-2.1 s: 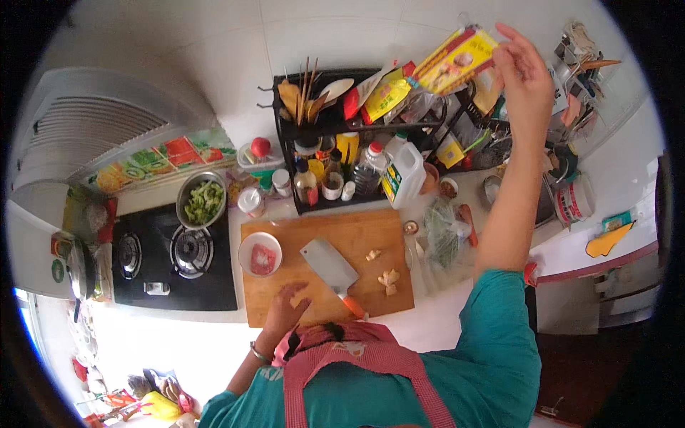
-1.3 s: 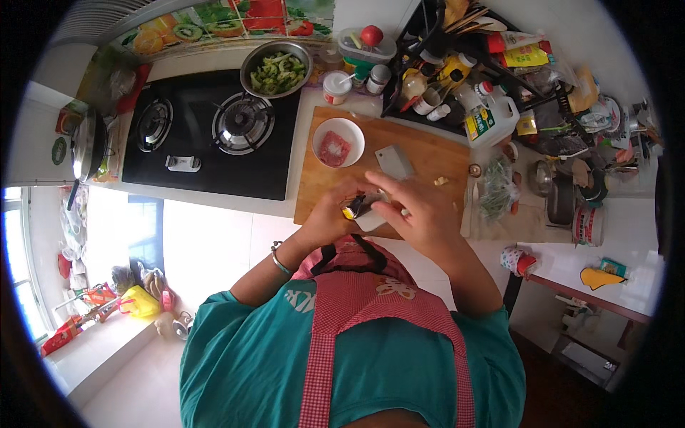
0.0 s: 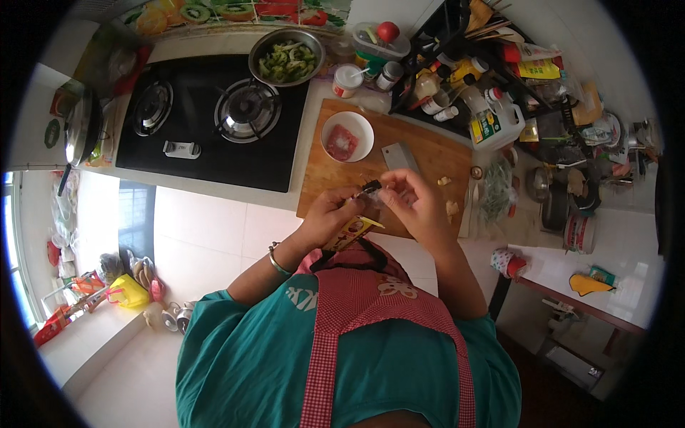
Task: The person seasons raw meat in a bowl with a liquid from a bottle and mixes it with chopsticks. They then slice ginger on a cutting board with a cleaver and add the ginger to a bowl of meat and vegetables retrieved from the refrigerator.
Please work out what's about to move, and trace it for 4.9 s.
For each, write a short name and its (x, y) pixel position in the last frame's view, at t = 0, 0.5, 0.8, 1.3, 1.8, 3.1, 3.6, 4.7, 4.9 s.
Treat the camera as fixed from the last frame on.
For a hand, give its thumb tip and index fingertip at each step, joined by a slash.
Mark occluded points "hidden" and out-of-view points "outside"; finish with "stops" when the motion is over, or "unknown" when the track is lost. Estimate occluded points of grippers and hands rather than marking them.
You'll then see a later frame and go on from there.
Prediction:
yellow and red spice box: (351, 231) (352, 230) (356, 225) (366, 224) (373, 210) (383, 185) stops
left hand: (362, 203)/(370, 208) (361, 202)/(366, 210) (361, 199)/(363, 207) (370, 196)/(380, 196) (360, 177)/(374, 177) (361, 159)/(378, 157) stops
right hand: (381, 194)/(384, 182) (381, 174)/(378, 157) (399, 172)/(396, 178) (398, 173)/(403, 171) (388, 157)/(390, 160) (370, 134)/(375, 136) stops

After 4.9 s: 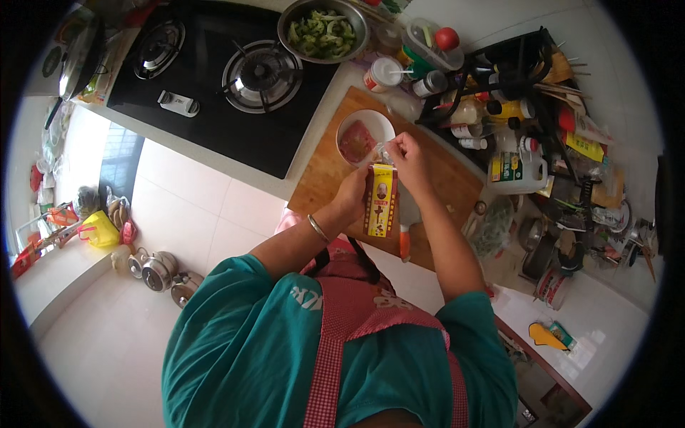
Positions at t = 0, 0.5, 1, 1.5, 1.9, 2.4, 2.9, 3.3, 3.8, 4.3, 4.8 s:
yellow and red spice box: (381, 200) (378, 200) (401, 190) (411, 200) (412, 206) (408, 230) (408, 236) (405, 233) (400, 237) (367, 249) (374, 252)
left hand: (368, 163)/(386, 168) (370, 162)/(386, 168) (403, 207)/(417, 163) (406, 214)/(447, 174) (412, 221)/(435, 191) (431, 224)/(433, 202) (426, 220)/(423, 217) (417, 213)/(414, 213) (407, 212)/(410, 207) (381, 210)/(375, 216) (385, 228)/(388, 224)
right hand: (388, 140)/(393, 144) (396, 142)/(398, 147) (447, 165)/(445, 163) (442, 200)/(443, 197) (470, 201)/(459, 198) (445, 218)/(448, 213) (450, 220)/(452, 219) (431, 217)/(432, 208) (417, 213)/(417, 206) (388, 225)/(396, 218) (399, 230)/(404, 226)

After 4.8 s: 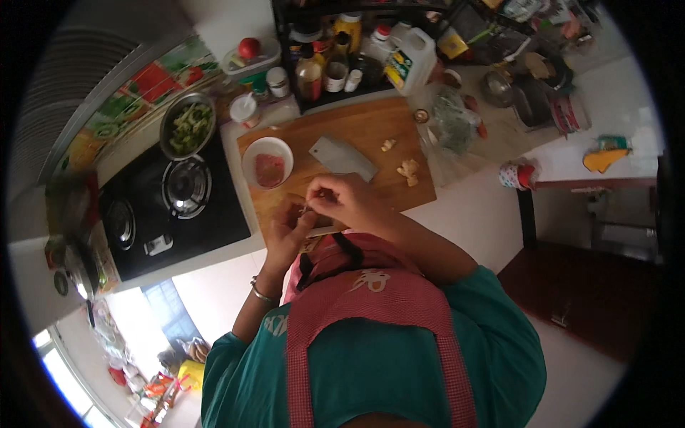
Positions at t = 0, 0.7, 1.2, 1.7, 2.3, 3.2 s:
yellow and red spice box: (314, 235) (327, 230) (324, 239) (318, 238) (330, 232) (324, 229)
black binder clip: hidden hidden hidden (347, 178) (327, 191) (321, 202)
right hand: (311, 205)/(314, 199) (321, 208)/(317, 205) (318, 193)/(319, 192) (348, 169)/(336, 166) (331, 195)/(318, 179) (328, 208)/(311, 192)

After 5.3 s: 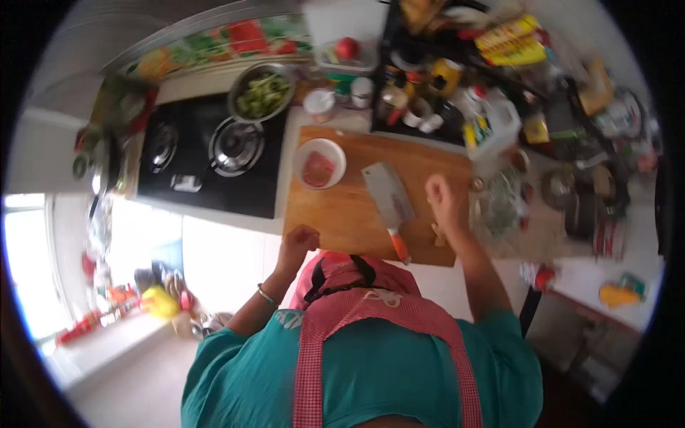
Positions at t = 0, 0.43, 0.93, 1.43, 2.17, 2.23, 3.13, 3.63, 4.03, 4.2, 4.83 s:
glass soy sauce bottle with black cap: (421, 108) (421, 108) (421, 108) (421, 108) (421, 108) (421, 108) (421, 108) (421, 108) (420, 105) (421, 105) (380, 184)
left hand: (314, 236)/(317, 235) (278, 273)/(288, 278) (245, 307)/(246, 304) (271, 285)/(273, 282) (285, 243)/(286, 237) (284, 240)/(286, 235) (302, 237)/(304, 232) (279, 260)/(283, 256) (290, 253)/(293, 249) (290, 257)/(293, 253) (353, 234)/(343, 182)
right hand: (435, 177)/(438, 175) (330, 269)/(334, 265) (361, 246)/(359, 244) (369, 183)/(367, 179) (392, 213)/(392, 212) (393, 215)/(394, 213) (378, 171)/(379, 168) (443, 120)/(444, 118) (426, 88)/(437, 75) (427, 89)/(438, 77) (399, 173)/(394, 137)

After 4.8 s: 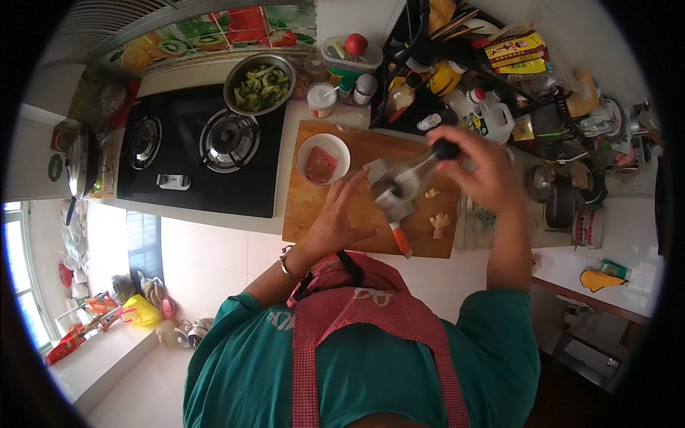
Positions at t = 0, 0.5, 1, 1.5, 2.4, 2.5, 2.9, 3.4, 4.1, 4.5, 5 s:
glass soy sauce bottle with black cap: (407, 179) (356, 218) (344, 237) (307, 224) (268, 195) stops
left hand: (369, 229)/(363, 177) (349, 259)/(344, 202) (332, 275)/(331, 221) (301, 255)/(297, 215) (260, 219)/(255, 187) stops
right hand: (437, 168)/(434, 135) (371, 214)/(383, 182) (355, 182)/(365, 187) (319, 177)/(328, 191) (350, 188)/(346, 192) (352, 192)/(348, 196) (355, 201)/(350, 204) stops

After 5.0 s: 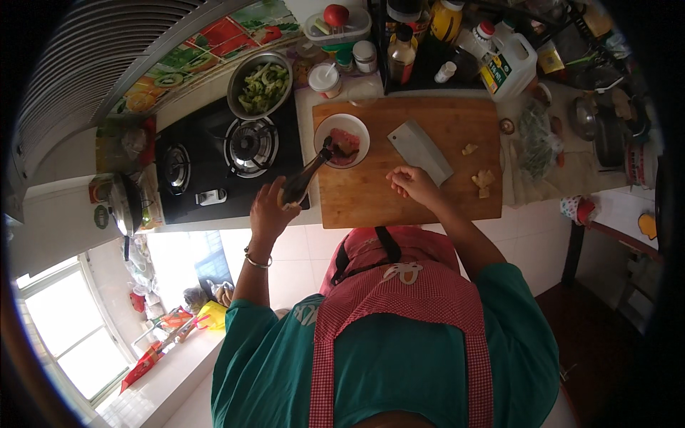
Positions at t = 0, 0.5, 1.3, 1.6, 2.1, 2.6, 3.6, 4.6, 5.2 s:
glass soy sauce bottle with black cap: (300, 182) (339, 195) (439, 89) (432, 57) (432, 51) stops
pair of metal chopsticks: hidden hidden hidden hidden outside outside (377, 162) (424, 138) (385, 151)
left hand: (295, 209)/(282, 178) (341, 229)/(331, 189) (398, 190)/(395, 163) (377, 202)/(377, 192) (363, 198)/(363, 191) (357, 200)/(357, 191) (366, 184)/(365, 165) (318, 171)/(317, 162) (331, 172)/(333, 145)
right hand: (392, 176)/(389, 179) (349, 154)/(335, 137) (459, 82)/(462, 60) (440, 48)/(440, 32) outside unknown

